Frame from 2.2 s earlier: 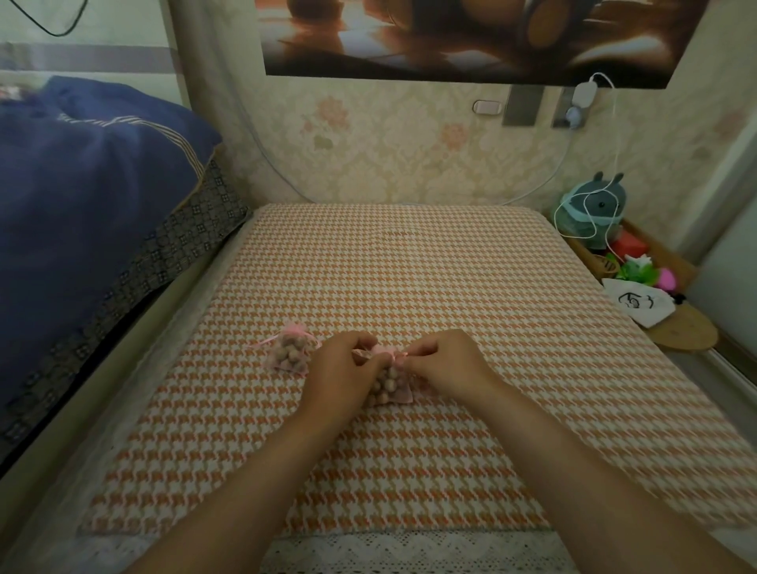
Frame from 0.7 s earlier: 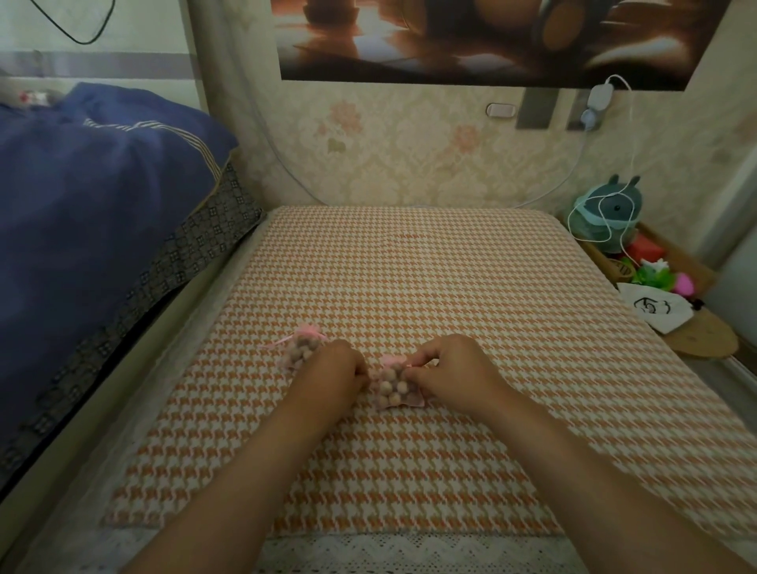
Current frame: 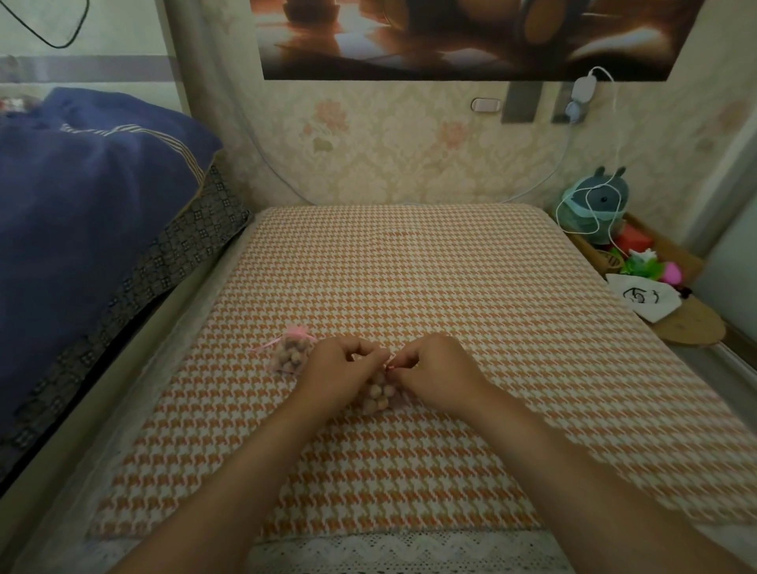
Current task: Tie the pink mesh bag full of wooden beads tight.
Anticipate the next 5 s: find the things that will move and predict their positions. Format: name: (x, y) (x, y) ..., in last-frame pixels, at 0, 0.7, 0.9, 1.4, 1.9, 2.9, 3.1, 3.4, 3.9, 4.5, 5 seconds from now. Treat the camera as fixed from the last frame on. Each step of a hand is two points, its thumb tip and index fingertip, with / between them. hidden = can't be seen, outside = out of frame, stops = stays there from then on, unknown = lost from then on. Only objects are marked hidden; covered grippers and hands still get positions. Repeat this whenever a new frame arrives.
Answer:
left hand: (386, 348)/(387, 360) (384, 357)/(373, 329) (391, 362)/(383, 327) (389, 358)/(388, 339) (379, 356)/(381, 346) (378, 353)/(385, 359) (379, 356)/(379, 372) (382, 359)/(383, 373) (391, 363)/(387, 372) (370, 372)/(365, 382) (364, 374)/(360, 384)
right hand: (389, 367)/(386, 376) (383, 357)/(375, 354) (387, 360)/(378, 359) (390, 349)/(389, 350) (391, 359)/(389, 372) (386, 356)/(390, 371) (380, 357)/(381, 367) (395, 364)/(393, 378) (394, 365)/(388, 375) (402, 381)/(413, 393) (407, 387)/(416, 399)

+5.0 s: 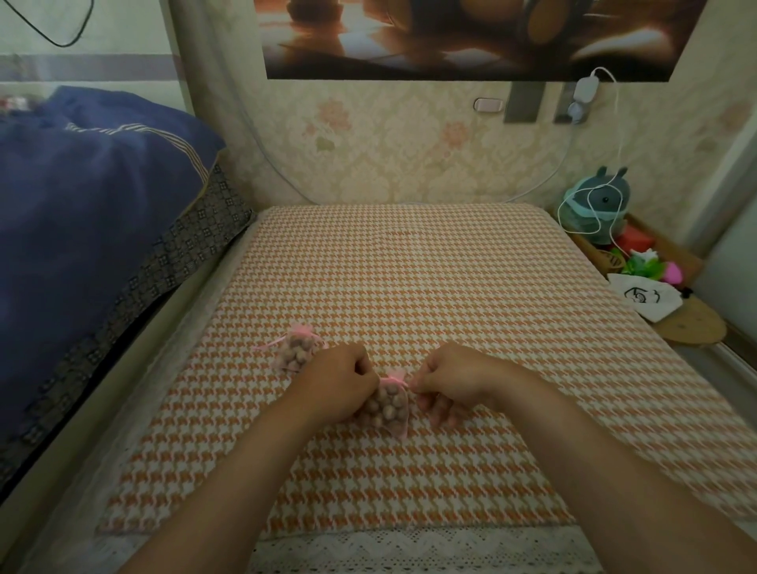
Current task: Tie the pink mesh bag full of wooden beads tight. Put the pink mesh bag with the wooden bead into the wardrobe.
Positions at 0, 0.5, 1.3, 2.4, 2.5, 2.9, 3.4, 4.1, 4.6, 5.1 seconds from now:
pink mesh bag of wooden beads: (389, 405) (398, 406) (481, 359) (409, 355) stops
pink mesh bag of wooden beads: (297, 350) (297, 350) (297, 350) (327, 341) (336, 338) (372, 357) (356, 370) (362, 391) (362, 386) (357, 393)
left hand: (369, 372)/(366, 382) (395, 388)/(383, 397) (431, 346)/(412, 328) (322, 330)/(332, 343) (333, 328)/(330, 332) (357, 362)/(356, 337) (364, 374)/(367, 360) (346, 384)/(358, 338) (350, 367)/(347, 363) (355, 357)/(354, 354)
right hand: (412, 385)/(421, 397) (426, 387)/(434, 407) (457, 341)/(457, 353) (344, 353)/(327, 344) (354, 346)/(342, 348) (369, 349)/(369, 366) (361, 359)/(360, 376) (358, 367)/(353, 378) (360, 354)/(344, 363) (363, 366)/(351, 371)

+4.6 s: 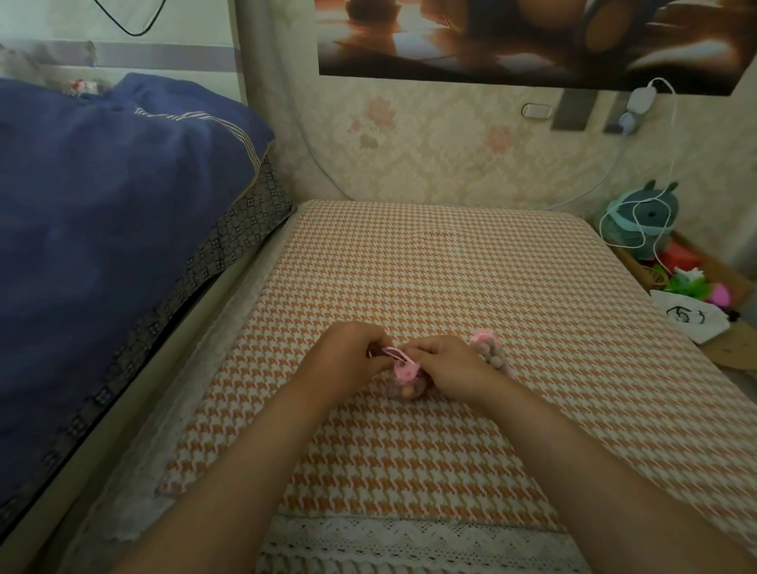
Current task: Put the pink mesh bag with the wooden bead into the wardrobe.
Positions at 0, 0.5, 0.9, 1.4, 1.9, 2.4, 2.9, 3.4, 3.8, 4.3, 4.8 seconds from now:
pink mesh bag of wooden beads: (406, 380) (400, 386) (407, 362) (406, 364) (405, 362) (402, 364) (412, 367) (411, 372) (409, 370) (414, 379) (419, 379)
left hand: (396, 360)/(393, 356) (400, 351)/(399, 348) (403, 367)/(381, 372) (411, 347)/(378, 372) (409, 361)/(384, 368) (380, 341)/(384, 347) (378, 359)/(397, 352) (408, 352)/(418, 353) (404, 343)/(404, 330) (415, 347)/(412, 317) (422, 349)/(415, 327)
right hand: (405, 348)/(389, 356) (407, 361)/(395, 365) (428, 347)/(430, 372) (431, 344)/(421, 337) (428, 363)/(427, 370) (413, 337)/(405, 337) (412, 349)/(407, 340) (416, 343)/(402, 344) (415, 344)/(410, 339) (415, 355)/(410, 357) (426, 346)/(427, 337)

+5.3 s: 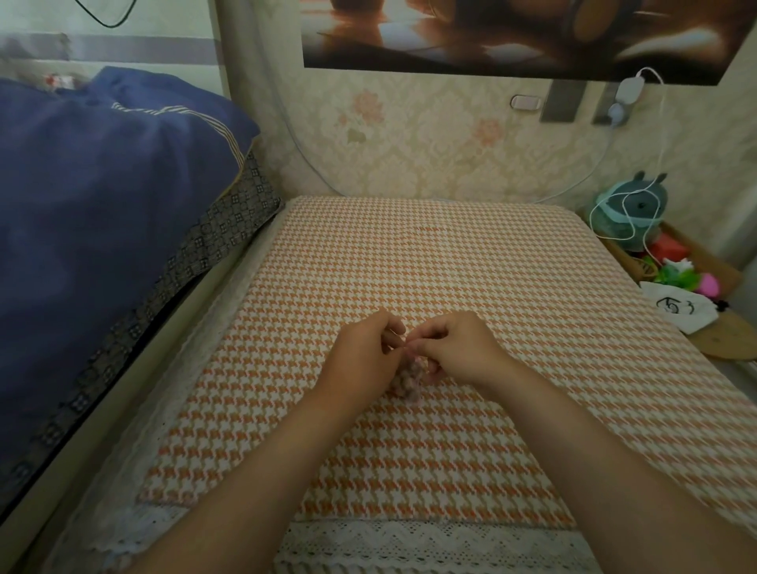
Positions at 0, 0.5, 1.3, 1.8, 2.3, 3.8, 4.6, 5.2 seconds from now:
pink mesh bag of wooden beads: (409, 376) (408, 373) (411, 376) (406, 377) (408, 388) (408, 395) (410, 401) (402, 402)
left hand: (405, 348)/(404, 334) (400, 342)/(397, 335) (409, 346)/(404, 335) (407, 346)/(398, 341) (416, 356)/(401, 348) (411, 366)/(397, 353) (423, 367)/(421, 370) (401, 360)/(399, 369)
right hand: (412, 345)/(406, 345) (412, 348)/(411, 336) (421, 330)/(414, 334) (416, 362)/(417, 363) (413, 354)/(406, 352) (426, 367)/(419, 379) (424, 376)/(420, 386) (420, 381)/(418, 377)

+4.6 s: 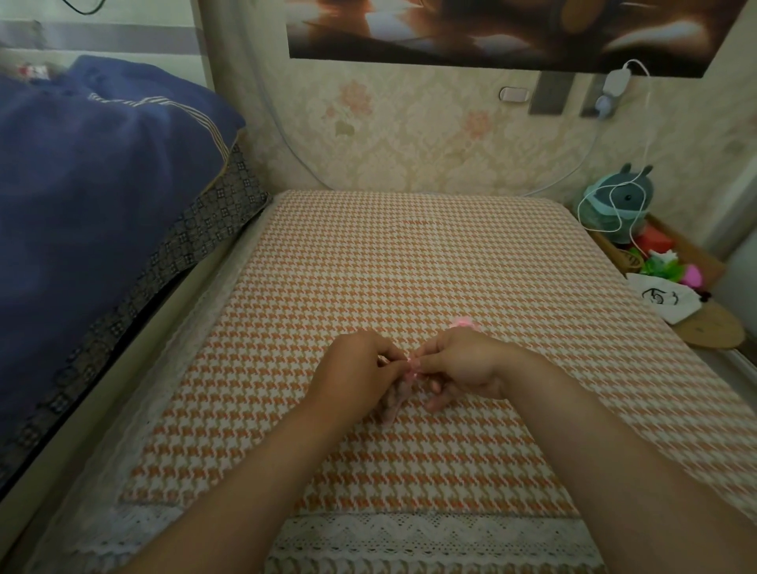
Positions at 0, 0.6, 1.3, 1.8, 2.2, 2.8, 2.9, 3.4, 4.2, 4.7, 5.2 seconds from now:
pink mesh bag of wooden beads: (462, 324) (462, 324) (462, 324) (462, 324) (462, 324) (469, 346) (468, 343) (474, 278) hidden hidden hidden
pink mesh bag of wooden beads: (399, 394) (391, 395) (385, 399) (378, 402) (380, 403) (393, 351) (396, 343) (432, 285) outside hidden hidden
left hand: (411, 360)/(409, 363) (389, 354)/(387, 362) (371, 360)/(364, 372) (363, 360)/(358, 374) (378, 365)/(373, 374) (405, 354)/(396, 340) (410, 343)/(400, 332) (442, 292)/(433, 282) outside unknown
right hand: (412, 369)/(408, 379) (408, 375)/(406, 371) (409, 389)/(417, 365) (409, 397)/(410, 381) (406, 384)/(413, 398) (467, 326)/(490, 314) (454, 328)/(489, 306) (461, 304)/(480, 304) outside unknown

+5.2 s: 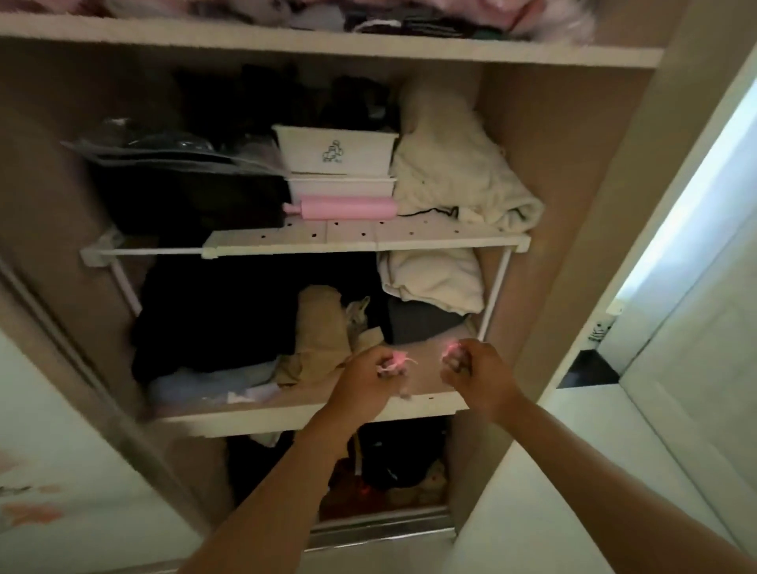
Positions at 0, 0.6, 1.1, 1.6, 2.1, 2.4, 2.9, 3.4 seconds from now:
pink mesh bag of wooden beads: (455, 359) (476, 346) (478, 345) (494, 337) (522, 323) (522, 323) hidden hidden
pink mesh bag of wooden beads: (396, 370) (450, 342) (449, 344) (460, 329) (526, 239) (588, 120) outside (613, 20)
left hand: (401, 381)/(403, 371) (454, 346)/(456, 341) (455, 347)/(456, 341) (468, 333)/(467, 326) (529, 228)/(515, 198) (583, 134)/(599, 95) outside (620, 4)/(605, 5)
right hand: (464, 366)/(465, 370) (471, 355)/(487, 347) (467, 370)/(478, 343) (477, 344)/(469, 323) (513, 252)/(516, 229) (577, 143)/(605, 95) outside (630, 6)/(618, 26)

